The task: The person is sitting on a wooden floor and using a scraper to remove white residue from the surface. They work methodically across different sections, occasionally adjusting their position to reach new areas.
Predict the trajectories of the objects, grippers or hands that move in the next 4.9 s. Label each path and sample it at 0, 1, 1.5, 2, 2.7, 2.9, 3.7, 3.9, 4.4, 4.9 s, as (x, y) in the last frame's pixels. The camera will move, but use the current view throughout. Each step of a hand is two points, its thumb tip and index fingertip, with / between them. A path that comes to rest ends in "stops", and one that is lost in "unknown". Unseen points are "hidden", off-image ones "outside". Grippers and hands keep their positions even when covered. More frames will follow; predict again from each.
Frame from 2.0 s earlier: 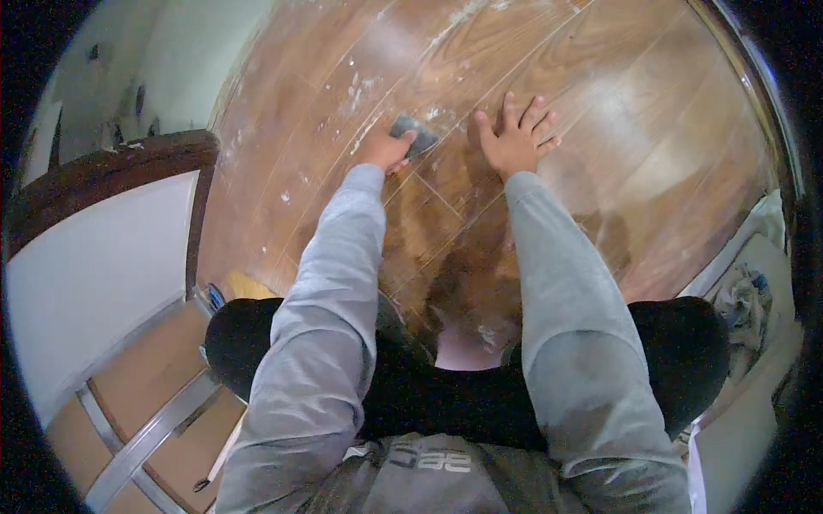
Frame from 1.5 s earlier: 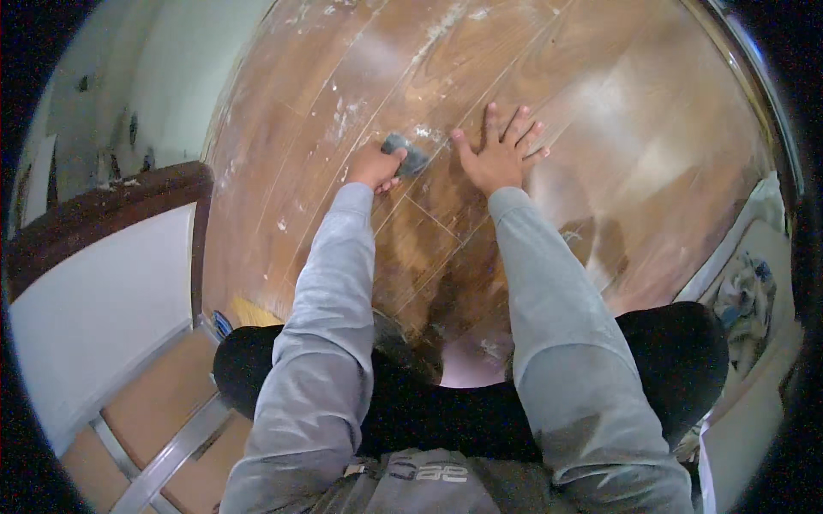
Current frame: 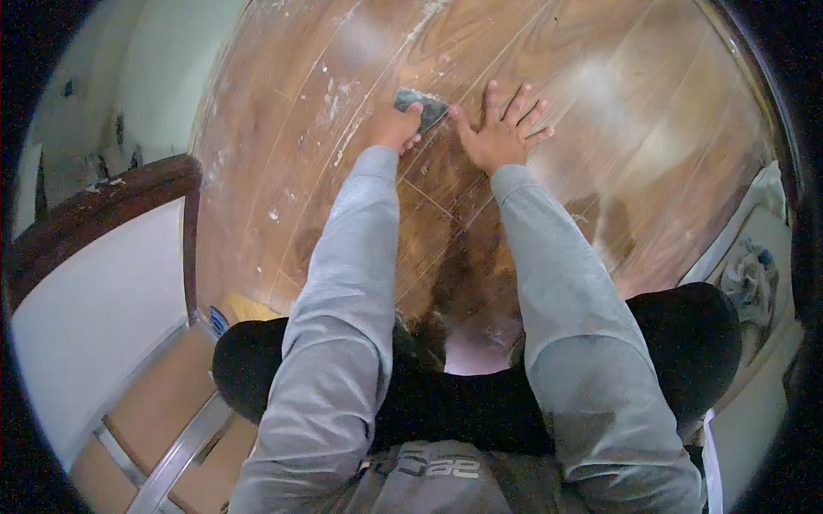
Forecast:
metal paint scraper: (419, 108) (426, 125) (426, 140) (403, 168) (392, 174) (397, 169) (396, 169) (385, 189) (409, 142) (428, 106)
left hand: (421, 113)/(410, 127) (424, 130)/(410, 139) (422, 132)/(415, 154) (403, 165)/(396, 182) (392, 169)/(383, 180) (396, 168)/(386, 178) (394, 168)/(386, 173) (384, 184)/(380, 196) (409, 138)/(400, 161) (428, 100)/(421, 121)

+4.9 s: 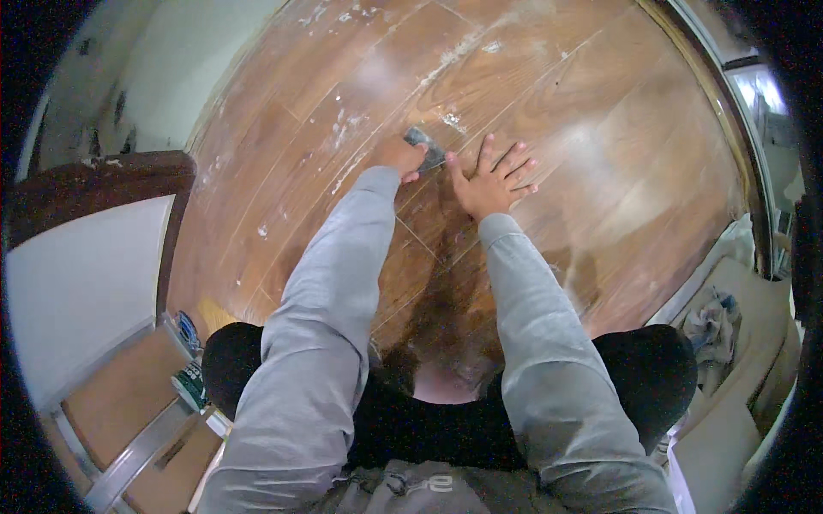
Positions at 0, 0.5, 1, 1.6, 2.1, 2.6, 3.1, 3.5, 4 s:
metal paint scraper: (424, 149) (435, 132) (439, 119) (439, 108) (427, 114) (422, 137) (424, 150) (434, 158) (447, 151)
left hand: (425, 144)/(415, 162) (438, 121)/(427, 138) (441, 114)/(429, 128) (435, 100)/(426, 117) (426, 107)/(413, 126) (422, 133)/(410, 144) (425, 146)/(412, 159) (436, 156)/(420, 177) (447, 144)/(433, 156)

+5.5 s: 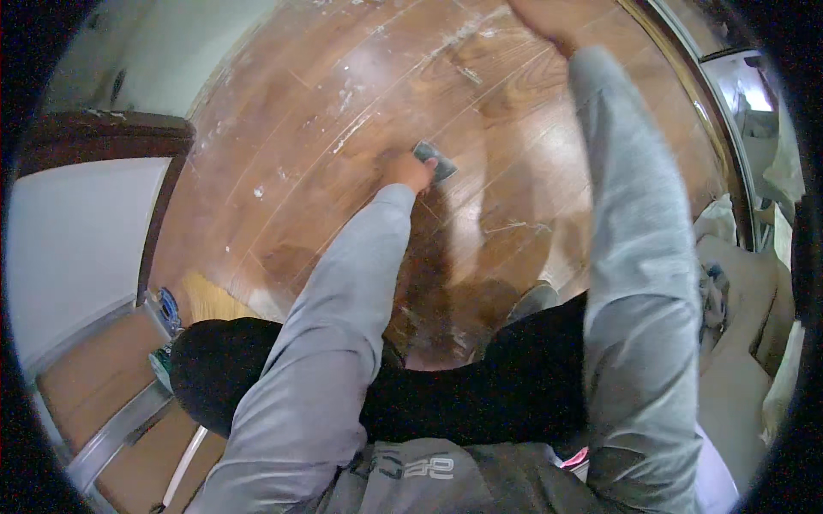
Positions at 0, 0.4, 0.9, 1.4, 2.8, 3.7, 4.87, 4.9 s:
metal paint scraper: (433, 163) (407, 208) (417, 204) (439, 176) (392, 197) (421, 207) (430, 176) (434, 170)
left hand: (440, 166)/(421, 177) (408, 206)/(395, 221) (416, 197)/(406, 221) (438, 175)/(424, 198) (395, 191)/(379, 203) (423, 207)/(405, 215) (433, 172)/(419, 186) (437, 167)/(423, 181)
right hand: outside (570, 32)/(590, 40) (577, 31)/(586, 37) (569, 40)/(578, 45) (558, 49)/(566, 53) stops

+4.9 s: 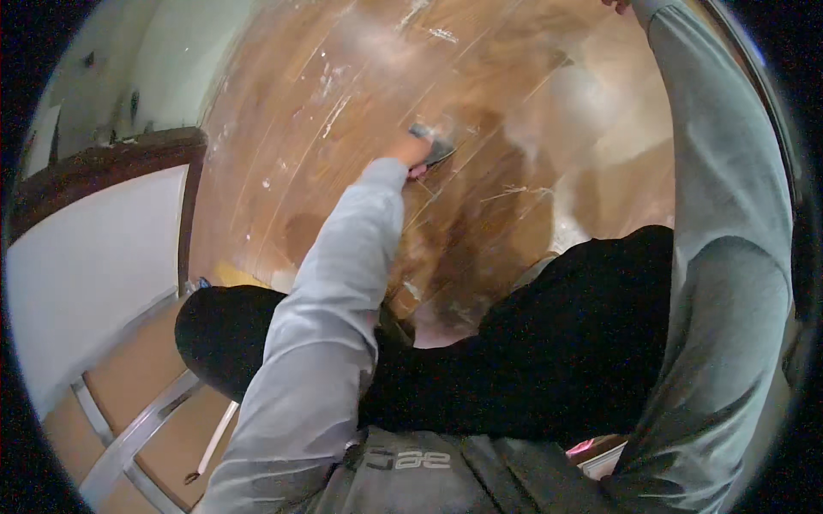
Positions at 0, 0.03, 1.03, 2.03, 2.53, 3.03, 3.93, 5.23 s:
metal paint scraper: (431, 145) (435, 138) (443, 124) (382, 108) (434, 74) (414, 61) (405, 43) (401, 45)
left hand: (433, 140)/(422, 157) (437, 134)/(426, 151) (445, 118)/(436, 140) (384, 98)/(390, 94) (384, 87)/(394, 88) (387, 87)/(402, 91) (387, 58)/(389, 55) (386, 64)/(414, 45)
right hand: outside outside outside (382, 126)/(376, 91) (451, 88)/(465, 63) (413, 73)/(439, 60) outside outside

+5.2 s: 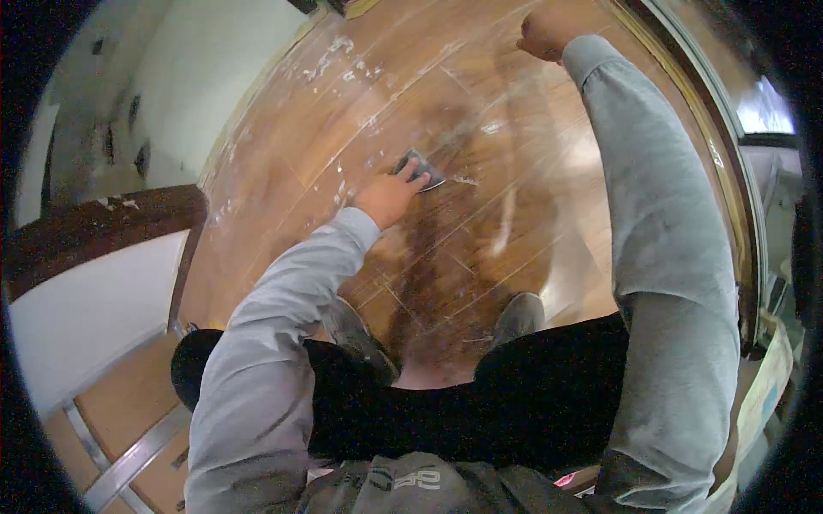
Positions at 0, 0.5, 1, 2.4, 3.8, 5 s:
metal paint scraper: (418, 172) (442, 151) (450, 162) (417, 132) stops
left hand: (401, 192)/(430, 173) (430, 172)/(448, 154) (432, 179)/(455, 164) (404, 155)/(425, 137) (408, 142)/(438, 129) (407, 147)/(429, 132)
right hand: (527, 41)/(540, 35) (589, 29)/(608, 41) (603, 35)/(615, 52) (605, 42)/(618, 58) (648, 68)/(653, 81) (648, 64)/(649, 71)

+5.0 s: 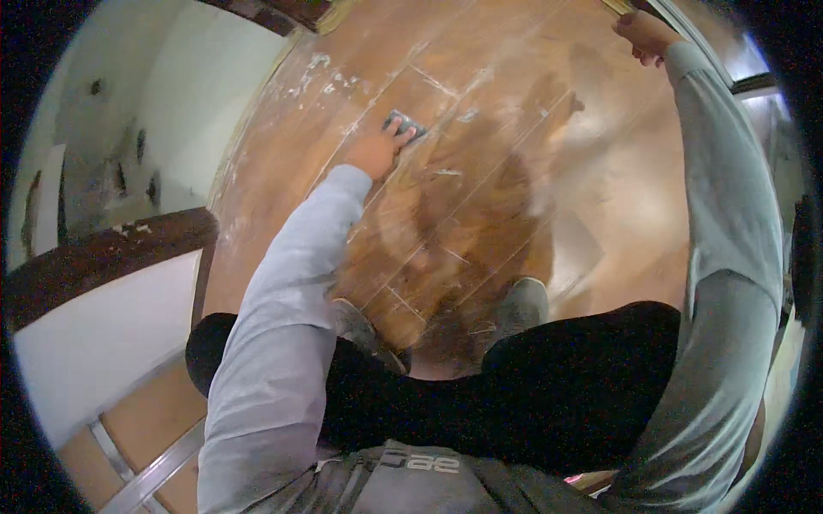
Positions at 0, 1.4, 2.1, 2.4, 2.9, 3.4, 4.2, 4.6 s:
metal paint scraper: (403, 128) (395, 134) (346, 188) (361, 168) (372, 156) (367, 135) (356, 194) (358, 186)
left hand: (392, 149)/(412, 132) (384, 158)/(407, 137) (332, 215)/(357, 190) (362, 190)/(371, 164) (381, 162)/(377, 151) (396, 141)/(386, 139) (357, 220)/(365, 190) (355, 210)/(368, 184)
right hand: (614, 25)/(619, 33) (505, 7)/(518, 9) (478, 12)/(495, 19) (493, 13)/(510, 16) (476, 18)/(484, 21) (508, 22)/(519, 21) (498, 27)/(507, 23) (481, 25)/(490, 23)

